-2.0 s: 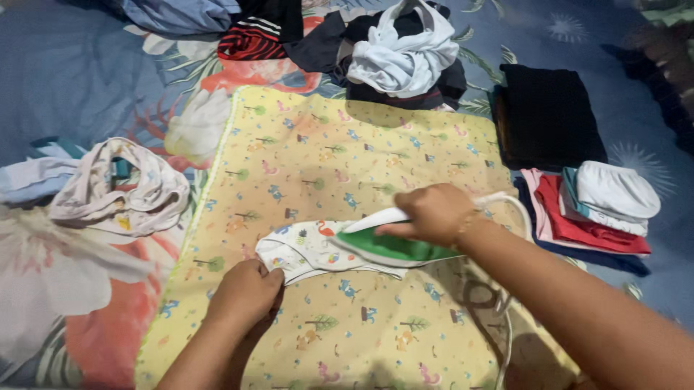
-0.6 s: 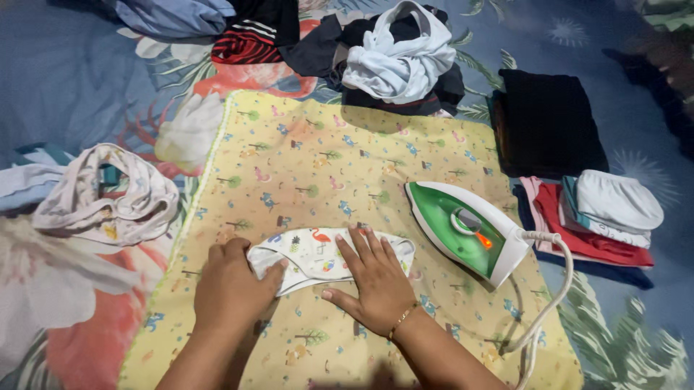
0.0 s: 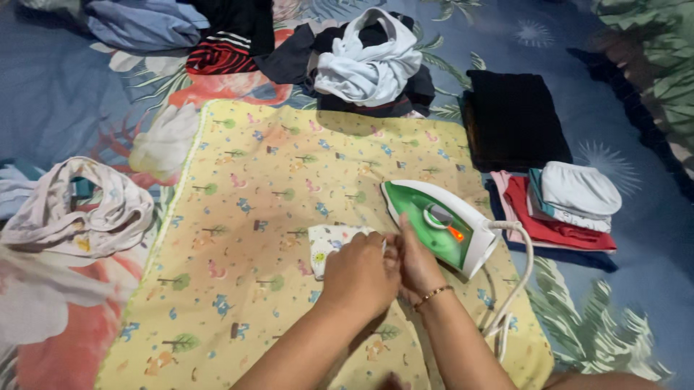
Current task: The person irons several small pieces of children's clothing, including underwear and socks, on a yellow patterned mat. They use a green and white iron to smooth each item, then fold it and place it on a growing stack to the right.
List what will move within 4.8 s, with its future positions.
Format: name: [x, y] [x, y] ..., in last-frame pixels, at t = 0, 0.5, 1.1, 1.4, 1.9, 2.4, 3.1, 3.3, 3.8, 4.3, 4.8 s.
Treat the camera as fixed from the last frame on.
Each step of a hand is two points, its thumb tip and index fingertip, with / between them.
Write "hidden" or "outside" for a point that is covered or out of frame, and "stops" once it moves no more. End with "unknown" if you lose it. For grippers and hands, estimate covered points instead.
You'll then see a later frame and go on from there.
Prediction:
green and white iron: [439, 225] [439, 225] [394, 237] [313, 256] [422, 252] [428, 237] [333, 262] [309, 239] [392, 252] [375, 196] [384, 193]
white flamingo-print underwear: [336, 247] [360, 252] [348, 266] [349, 262] [351, 256] [353, 186] [328, 261] [321, 281] [335, 253] [345, 254] [373, 249]
left hand: [387, 268]/[378, 249] [342, 260]/[336, 236] [263, 220]/[243, 198] [239, 212]/[214, 190] [329, 240]/[307, 248] [341, 234]/[341, 215] [251, 210]/[246, 192] [253, 198]/[248, 182] [306, 250]/[291, 232] [318, 273]/[300, 258] [364, 226]/[351, 242]
right hand: [396, 222]/[375, 232] [407, 238]/[418, 209] [372, 228]/[411, 224] [280, 242]/[321, 237] [397, 227]/[434, 229] [409, 205]/[443, 214] [303, 257]/[341, 240] [274, 222]/[315, 216] [381, 266]/[407, 237] [349, 185]/[384, 173] [392, 219]/[390, 206]

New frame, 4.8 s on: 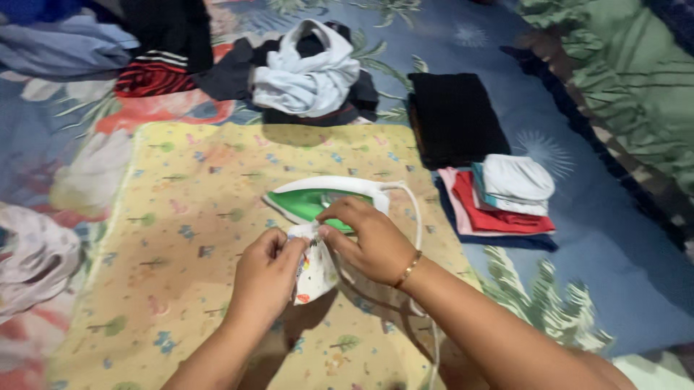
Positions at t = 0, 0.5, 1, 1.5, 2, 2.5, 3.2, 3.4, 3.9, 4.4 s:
white flamingo-print underwear: [313, 265] [444, 199] [526, 172] [507, 172] [506, 172] [497, 181] stops
pale pink fruit-and-sun-print underwear: [30, 258] [30, 258] [30, 258] [30, 258] [30, 258] [30, 258] [30, 258] [8, 251] [218, 235] [284, 273]
left hand: [302, 242]/[291, 261] [412, 175]/[404, 183] [519, 151]/[521, 158] [487, 160]/[488, 165] [485, 157]/[467, 142] [422, 184]/[416, 148] [106, 252]/[103, 209] [59, 269]/[56, 257] [185, 220]/[180, 210] [264, 233]/[264, 220]
right hand: [325, 234]/[324, 220] [467, 170]/[451, 166] [561, 145]/[555, 138] [534, 177]/[534, 168] [530, 165]/[538, 148] [435, 174]/[444, 149] [169, 237]/[165, 201] [160, 245]/[157, 211] [193, 259]/[192, 222] [276, 281]/[285, 247]

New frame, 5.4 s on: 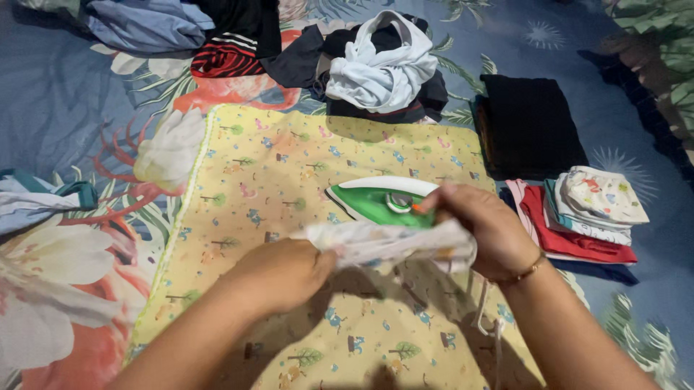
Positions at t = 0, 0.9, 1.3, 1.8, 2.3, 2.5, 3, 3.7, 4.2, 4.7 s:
pale pink fruit-and-sun-print underwear: [385, 244] [381, 262] [355, 184] [336, 265] [314, 239] [315, 274] [321, 291] [316, 287] [313, 278] [310, 272]
left hand: [323, 260]/[301, 277] [280, 203]/[269, 203] [268, 195]/[264, 177] [255, 217]/[257, 205] [249, 283]/[252, 274] [240, 330]/[241, 327] [320, 241]/[311, 269] [299, 227]/[307, 233] [294, 228]/[291, 226] [316, 267]/[312, 232]
right hand: [448, 183]/[424, 208] [472, 204]/[470, 220] [431, 216]/[435, 199] [428, 221]/[416, 209] [390, 273]/[389, 274] [395, 306]/[393, 304] [339, 246]/[340, 248] [331, 245]/[331, 233] [329, 244]/[334, 221] [319, 260]/[314, 235]

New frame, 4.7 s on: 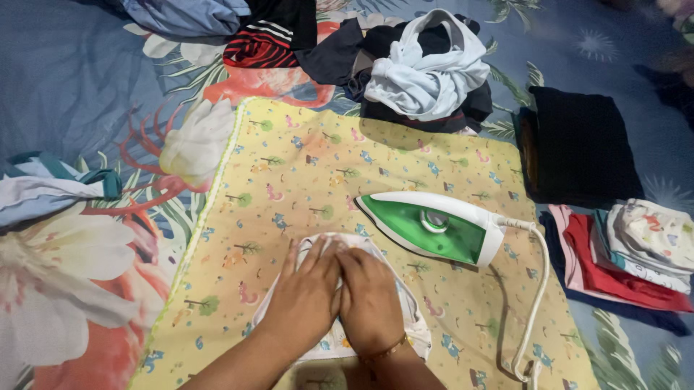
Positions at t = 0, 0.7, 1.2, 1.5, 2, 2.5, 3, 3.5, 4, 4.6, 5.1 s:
green and white iron: [432, 227] [424, 228] [394, 311] [359, 267] [320, 321] [399, 355] [253, 343] [426, 357] [477, 315] [494, 270] [494, 270]
pale pink fruit-and-sun-print underwear: [338, 298] [341, 318] [312, 323] [313, 343] [273, 349] [304, 325] outside outside [368, 351] [356, 328] [354, 374]
left hand: [341, 286]/[340, 247] [294, 310]/[263, 293] [269, 338]/[259, 321] [282, 321]/[264, 303] [257, 316]/[229, 328] [264, 326]/[246, 324] [207, 243]/[193, 235] [299, 330]/[298, 324] [340, 322]/[333, 305] [326, 254]/[314, 220] [321, 361]/[325, 344]
right hand: [345, 279]/[342, 251] [400, 216]/[440, 207] [366, 279]/[413, 290] [327, 228]/[371, 238] [297, 297]/[349, 289] [371, 343]/[415, 315] [214, 319]/[270, 300] [398, 344]/[442, 321] [447, 303]/[490, 290] [381, 251]/[389, 232] [379, 351]/[372, 340]

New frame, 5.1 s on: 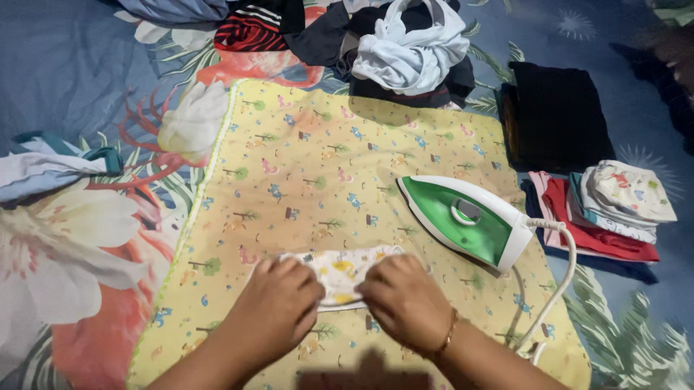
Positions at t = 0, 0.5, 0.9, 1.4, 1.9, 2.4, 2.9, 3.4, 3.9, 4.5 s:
green and white iron: [464, 220] [464, 220] [464, 220] [464, 220] [464, 220] [439, 219] [332, 246] [345, 261] [481, 236] [480, 227]
pale pink fruit-and-sun-print underwear: [339, 277] [341, 285] [367, 254] [382, 258] [351, 256] [346, 253] [281, 263] [285, 265] [364, 255] [408, 251]
left hand: [315, 309]/[318, 294] [274, 268]/[272, 248] [297, 234]/[292, 197] [362, 259]/[354, 222] [294, 251]/[255, 232] [270, 242]/[254, 231] [255, 245]/[242, 239] [254, 246]/[242, 235] [297, 236]/[253, 196] [452, 298]/[454, 245]
right hand: [367, 300]/[361, 291] [397, 262]/[401, 246] [435, 248]/[439, 245] [416, 270]/[415, 257] [403, 253]/[427, 198] [420, 199]/[460, 204] [304, 230]/[347, 221] [321, 248]/[362, 240] [457, 206]/[494, 214] [454, 199]/[486, 207]

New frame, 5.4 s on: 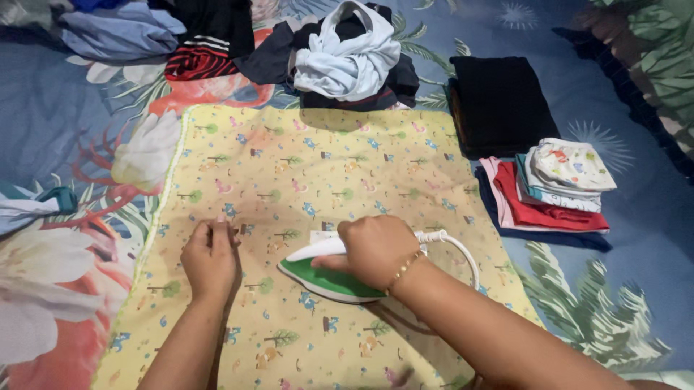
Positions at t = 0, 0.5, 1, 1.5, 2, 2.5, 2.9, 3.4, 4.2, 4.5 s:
green and white iron: [345, 271] [356, 277] [440, 236] [434, 229] [365, 249] [379, 231] [366, 248] [365, 281] [442, 208] [490, 222]
pale pink fruit-and-sun-print underwear: [322, 236] [322, 236] [359, 248] [365, 254] [336, 277] [340, 273] [339, 285] [339, 285] [384, 228] [547, 172]
left hand: [219, 219]/[229, 232] [249, 219]/[245, 226] [343, 235]/[336, 229] [342, 317]/[340, 281] [334, 282]/[308, 274] [318, 298]/[298, 289] [264, 235]/[256, 253] [263, 223]/[255, 241] [364, 211]/[340, 188] [509, 142]/[484, 121]
right hand: [318, 264]/[355, 248] [340, 275]/[372, 253] [417, 216]/[452, 214] [410, 208]/[447, 208] [342, 229]/[385, 225] [352, 220]/[390, 210] [354, 244]/[389, 221] [362, 299]/[383, 257] [417, 201]/[433, 182] [549, 139]/[504, 152]

